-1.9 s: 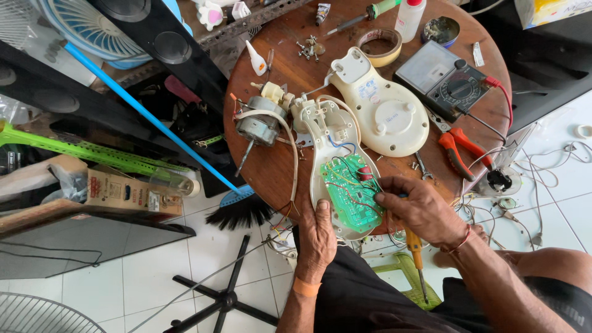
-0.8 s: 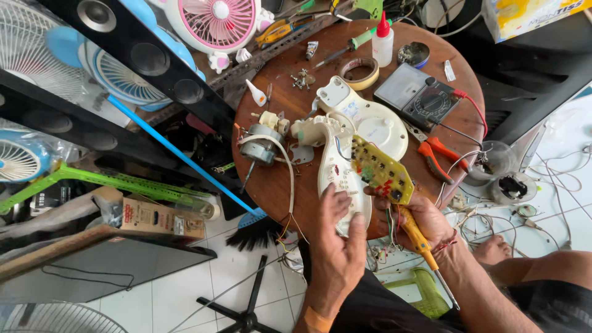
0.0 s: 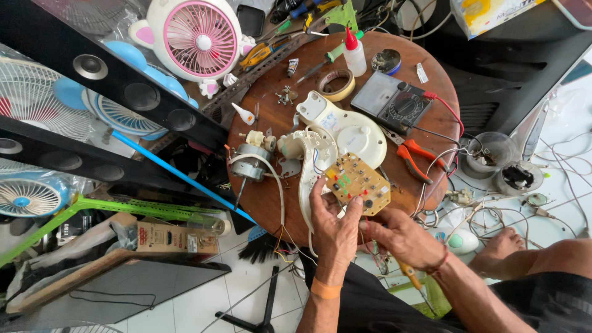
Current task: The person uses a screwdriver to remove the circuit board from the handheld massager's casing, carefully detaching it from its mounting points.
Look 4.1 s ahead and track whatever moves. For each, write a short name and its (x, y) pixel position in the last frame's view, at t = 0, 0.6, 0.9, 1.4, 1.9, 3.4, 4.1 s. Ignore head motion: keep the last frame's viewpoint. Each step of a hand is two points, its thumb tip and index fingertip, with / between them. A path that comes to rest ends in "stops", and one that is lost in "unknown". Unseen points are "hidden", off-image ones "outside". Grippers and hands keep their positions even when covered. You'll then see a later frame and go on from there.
green and tan circuit board: (358, 184) (347, 193) (348, 193) (355, 196) (344, 198) (327, 209) (356, 191)
yellow-handled screwdriver: (409, 273) (406, 268) (405, 264) (400, 225) hidden hidden (410, 256)
left hand: (358, 198)/(320, 177) (343, 213)/(317, 180) (344, 214)/(316, 181) (301, 221)/(279, 196) (294, 223)/(275, 202) (279, 231)/(271, 207) (289, 236)/(277, 211)
right hand: (364, 222)/(360, 233) (373, 218)/(364, 220) (373, 215)/(365, 217) (377, 216)/(379, 215) (363, 220)/(366, 216) (334, 240)/(344, 234) (383, 206)/(385, 201)

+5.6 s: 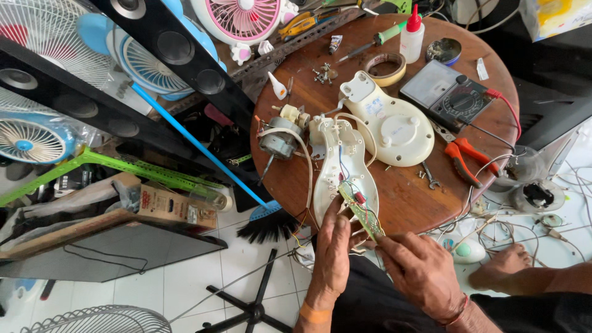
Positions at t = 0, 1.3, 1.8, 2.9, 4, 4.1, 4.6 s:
green and tan circuit board: (362, 212) (345, 216) (350, 207) (370, 197) (348, 206) (347, 207) (338, 209)
yellow-handled screwdriver: hidden (417, 300) (410, 269) (413, 263) (397, 272) (396, 272) (400, 276)
open white casing half with button holes: (342, 176) (342, 176) (342, 176) (335, 189) (332, 178) stops
left hand: (344, 217)/(352, 190) (317, 209)/(346, 191) (326, 205)/(342, 197) (311, 224)/(306, 198) (309, 226)/(308, 199) (308, 226)/(308, 200) (306, 229)/(304, 205)
right hand: (380, 250)/(376, 236) (381, 233)/(372, 222) (373, 213)/(368, 209) (387, 212)/(384, 212) (369, 217)/(362, 211) (366, 218)/(361, 213) (359, 222)/(357, 217)

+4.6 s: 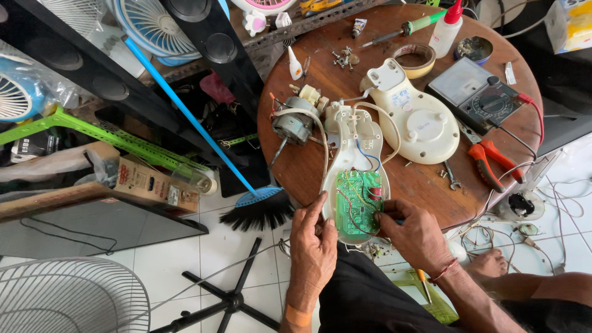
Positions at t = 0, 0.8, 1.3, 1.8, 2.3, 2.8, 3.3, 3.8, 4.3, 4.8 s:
green and tan circuit board: (358, 203) (397, 195) (409, 188) (412, 187) (409, 191) (415, 187) (394, 201) (402, 200) (392, 209) (387, 205)
yellow-handled screwdriver: (422, 277) (437, 264) (437, 262) (436, 261) (438, 262) (434, 267) (432, 274) (431, 277) (431, 281) (420, 280)
open white casing half with button holes: (355, 168) (359, 177) (364, 177) (366, 176) (363, 177) (364, 178) (365, 173) (361, 177) (356, 176) (346, 172)
left hand: (328, 220)/(327, 194) (349, 221)/(332, 193) (363, 220)/(345, 190) (366, 220)/(349, 188) (344, 224)/(342, 192) (348, 224)/(346, 191) (358, 216)/(359, 185) (354, 213)/(355, 185) (363, 219)/(346, 192) (391, 250)/(373, 229)
right hand: (381, 218)/(377, 212) (414, 210)/(410, 213) (420, 212)/(410, 208) (422, 216)/(406, 204) (424, 209)/(413, 206) (423, 222)/(406, 207) (404, 225)/(393, 211) (415, 220)/(409, 209) (415, 233)/(418, 233) (405, 230)/(400, 221)

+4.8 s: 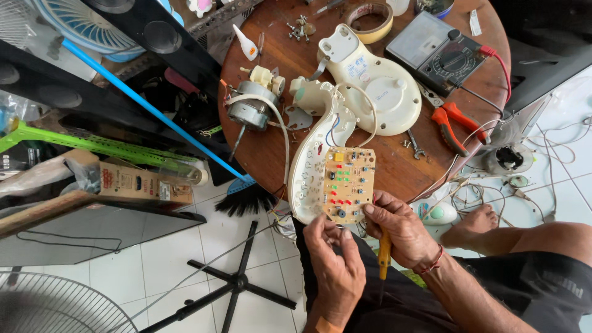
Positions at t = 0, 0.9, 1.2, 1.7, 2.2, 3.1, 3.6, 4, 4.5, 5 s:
green and tan circuit board: (349, 185) (348, 182) (346, 184) (346, 186) (347, 188) (332, 190) (326, 179) (325, 178) (330, 176) (333, 176)
yellow-handled screwdriver: (384, 256) (390, 250) (391, 249) (395, 254) (395, 253) (395, 252) (398, 207) (397, 209) (388, 213) (394, 217)
left hand: (344, 234)/(326, 215) (340, 220)/(328, 199) (339, 220)/(319, 196) (336, 220)/(313, 192) (326, 216)/(319, 190) (305, 215)/(302, 186) (291, 195)/(289, 170) (293, 183)/(292, 158) (306, 181)/(309, 155) (308, 186)/(311, 163)
right hand: (367, 209)/(363, 200) (368, 203)/(359, 200) (368, 203)/(358, 201) (372, 207)/(360, 202) (361, 218)/(352, 214) (370, 196)/(360, 194) (376, 156)/(359, 153) (365, 164)/(365, 164) (359, 170)/(359, 167) (373, 158)/(357, 162)

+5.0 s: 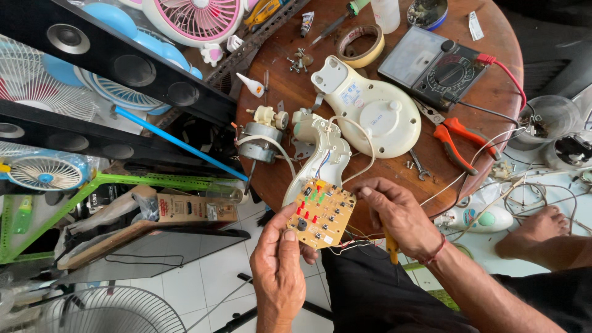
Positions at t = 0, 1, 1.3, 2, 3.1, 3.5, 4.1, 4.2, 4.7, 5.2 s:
green and tan circuit board: (322, 214) (331, 222) (329, 222) (336, 222) (345, 215) stops
yellow-handled screwdriver: (391, 248) (385, 263) (392, 271) (395, 278) (404, 278) stops
left hand: (289, 231)/(296, 206) (313, 256)/(317, 235) (307, 253)/(299, 229) (321, 255)/(307, 227) (337, 249)/(321, 222) (347, 251)/(323, 226) (353, 242)/(331, 223) (353, 243)/(332, 223) (351, 243)/(336, 222) (351, 248)/(336, 224)
right hand: (365, 190)/(352, 193) (361, 202)/(361, 209) (365, 216)/(361, 205) (369, 221)/(363, 202) (372, 225)/(367, 205) stops

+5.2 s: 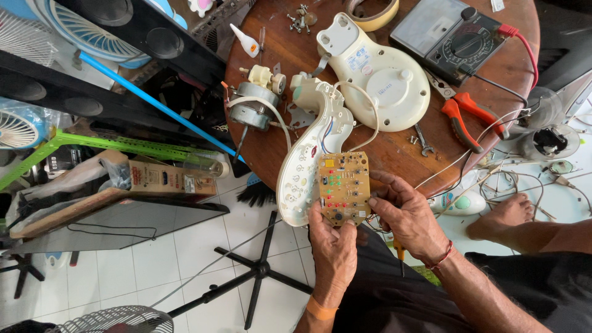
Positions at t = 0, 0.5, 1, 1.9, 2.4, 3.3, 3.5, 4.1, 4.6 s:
right hand: (372, 202)/(368, 176) (372, 202)/(368, 176) (372, 202)/(369, 176) (360, 206)/(368, 179) (360, 207)/(369, 180) (366, 197)/(368, 181) (365, 197)/(368, 181) (369, 188)/(362, 190) (366, 189)/(362, 191)

